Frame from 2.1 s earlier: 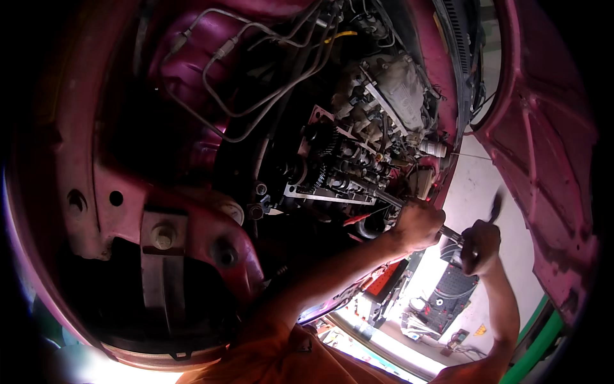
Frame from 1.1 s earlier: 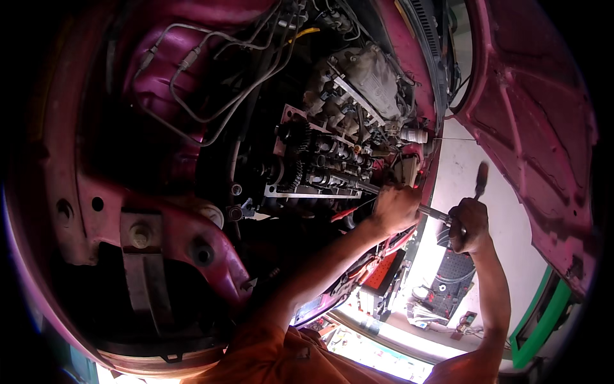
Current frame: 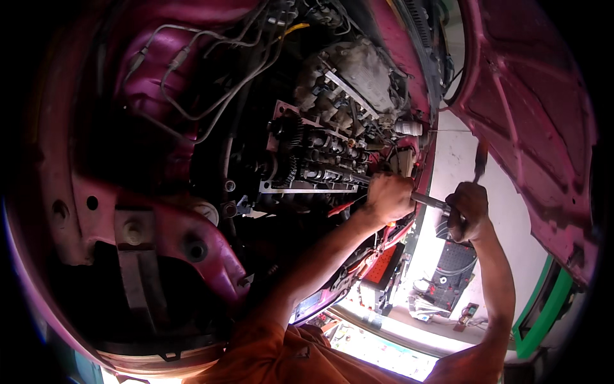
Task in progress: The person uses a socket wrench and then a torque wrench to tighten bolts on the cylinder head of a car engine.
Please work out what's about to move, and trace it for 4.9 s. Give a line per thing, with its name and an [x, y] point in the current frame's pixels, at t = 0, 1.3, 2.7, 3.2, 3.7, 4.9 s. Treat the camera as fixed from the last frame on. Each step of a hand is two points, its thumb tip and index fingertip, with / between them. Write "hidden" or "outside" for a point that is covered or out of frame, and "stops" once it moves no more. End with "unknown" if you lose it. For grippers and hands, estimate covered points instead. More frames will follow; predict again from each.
ratchet socket wrench with orange-black handle and long extension bar: [434, 203] [448, 216] [428, 201] [438, 206] [437, 209] [440, 202]
left hand: [408, 195]/[404, 196] [420, 207]/[418, 209] [421, 201]/[421, 198] [433, 199]/[428, 195] [434, 209]/[431, 205] [427, 203]/[425, 201]
right hand: [458, 200]/[456, 201] [472, 229]/[469, 215] [446, 203]/[442, 197] [445, 247]/[445, 230] [452, 233]/[445, 219] [464, 177]/[457, 173]

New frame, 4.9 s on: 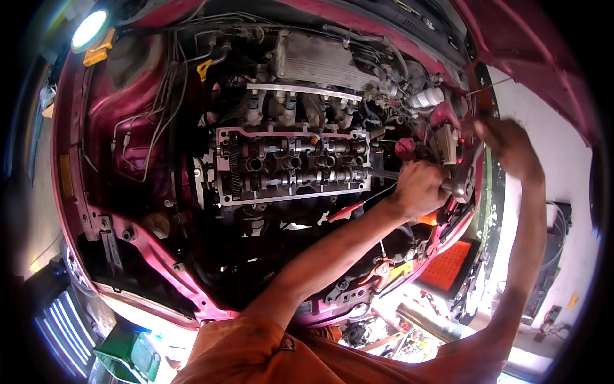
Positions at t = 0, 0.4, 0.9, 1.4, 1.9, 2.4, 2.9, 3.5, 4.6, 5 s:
ratchet socket wrench with orange-black handle and long extension bar: [458, 184] [463, 198] [455, 181] [459, 187] [457, 191] [444, 192] [455, 203] [480, 188] [459, 195] [459, 198]
left hand: [443, 189]/[441, 186] [444, 194]/[444, 188] [450, 186]/[451, 180] [442, 188]/[445, 182] [441, 193]/[439, 189] [441, 189]/[439, 182] [451, 190]/[438, 188] [463, 188]/[460, 185] [443, 192]/[441, 189] [444, 187]/[443, 181]
right hand: [476, 135]/[473, 134] [436, 245]/[434, 203] [457, 278]/[454, 249] [486, 183]/[485, 170] [471, 140]/[470, 136] [422, 252]/[429, 236] [429, 250]/[449, 219] [491, 233]/[500, 210] [484, 201]/[489, 187] [442, 293]/[453, 269]

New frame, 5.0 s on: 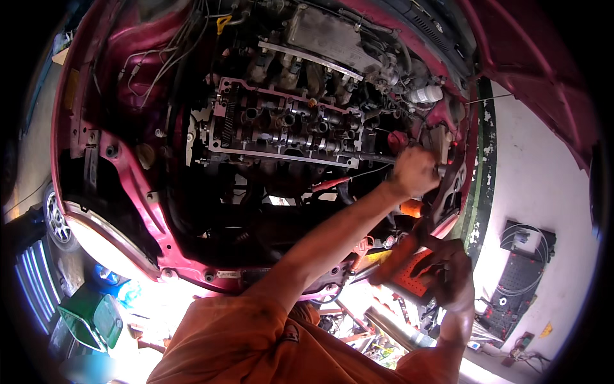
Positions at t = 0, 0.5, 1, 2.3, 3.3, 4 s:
ratchet socket wrench with orange-black handle and long extension bar: [449, 175] [455, 181] [424, 184] [450, 170] [454, 175] [447, 177]
left hand: [435, 170]/[435, 164] [444, 178]/[443, 172] [462, 174]/[460, 168] [444, 169]/[439, 163] [438, 180]/[437, 175] [429, 181]/[428, 174]
right hand: [428, 265]/[440, 241] [474, 199]/[472, 204] [414, 211]/[433, 163] [452, 206]/[455, 192] [463, 176]/[458, 167] [456, 179]/[457, 168]

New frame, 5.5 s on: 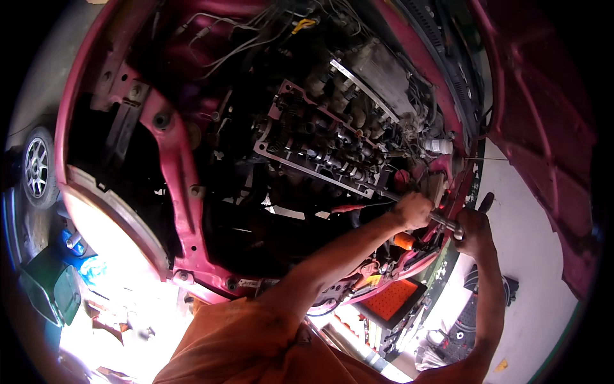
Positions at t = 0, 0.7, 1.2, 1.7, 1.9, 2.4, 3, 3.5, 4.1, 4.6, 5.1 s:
ratchet socket wrench with orange-black handle and long extension bar: [442, 221] [451, 145] [448, 124] [426, 119] [430, 117] [443, 109] [450, 125] [447, 129] [443, 131] [449, 130] [449, 124]
left hand: [425, 219]/[426, 215] [427, 140]/[425, 131] [426, 129]/[423, 118] [408, 122]/[405, 114] [416, 122]/[413, 117] [430, 110]/[423, 114] [430, 123]/[424, 123] [432, 132]/[426, 132] [430, 135]/[424, 134] [431, 136]/[428, 134] [433, 126]/[426, 125]
right hand: [458, 232]/[459, 222] [469, 165]/[481, 144] [471, 145]/[479, 104] [448, 132]/[452, 106] [439, 125]/[446, 108] [446, 102]/[459, 112] [459, 138]/[461, 125] [455, 129]/[457, 120] [455, 115]/[450, 122] [455, 117]/[451, 112] [455, 108]/[450, 108]

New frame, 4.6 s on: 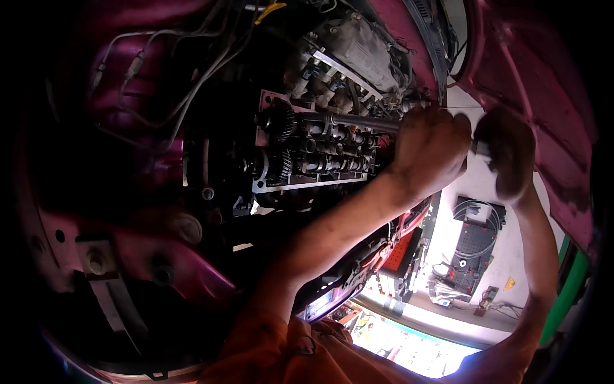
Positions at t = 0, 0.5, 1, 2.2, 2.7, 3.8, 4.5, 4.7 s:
ratchet socket wrench with orange-black handle and long extension bar: [477, 147] [478, 140] [475, 142] [510, 168] [481, 160] [483, 171] [480, 155] [482, 154]
left hand: [452, 142]/[449, 141] [454, 131]/[449, 134] [454, 133]/[450, 132] [484, 154]/[480, 156] [456, 151]/[455, 152] [445, 154]/[443, 149] [457, 148]/[454, 146] [466, 160]/[464, 156]
right hand: [492, 144]/[485, 135] [492, 134]/[483, 129] [488, 138]/[483, 128] [524, 172]/[522, 152] [499, 170]/[495, 150] [485, 160]/[481, 146] [490, 152]/[485, 148] [503, 147]/[494, 156]

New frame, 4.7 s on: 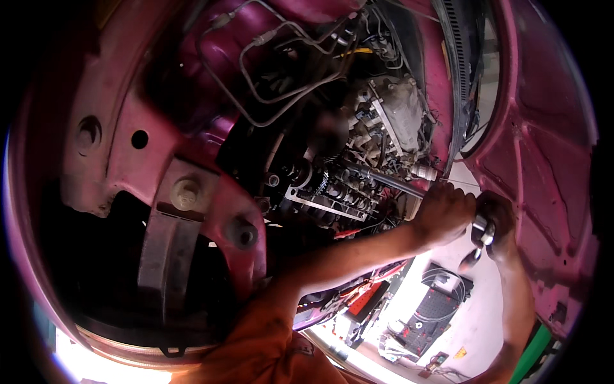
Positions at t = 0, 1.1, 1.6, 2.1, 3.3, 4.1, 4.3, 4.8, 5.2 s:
left hand: [463, 224]/[463, 221] [458, 211]/[456, 209] [457, 214]/[455, 213] [457, 216]/[455, 214] [455, 215]/[454, 213] [458, 220]/[458, 214] [459, 216]/[457, 214] [457, 223]/[457, 217] [460, 223]/[457, 222]
right hand: [495, 219]/[487, 224] [480, 223]/[477, 216] [484, 225]/[481, 221] [481, 217]/[472, 227] [485, 217]/[482, 225] [486, 219]/[485, 222] [487, 209]/[481, 221] [489, 220]/[486, 224] [485, 227]/[485, 230]

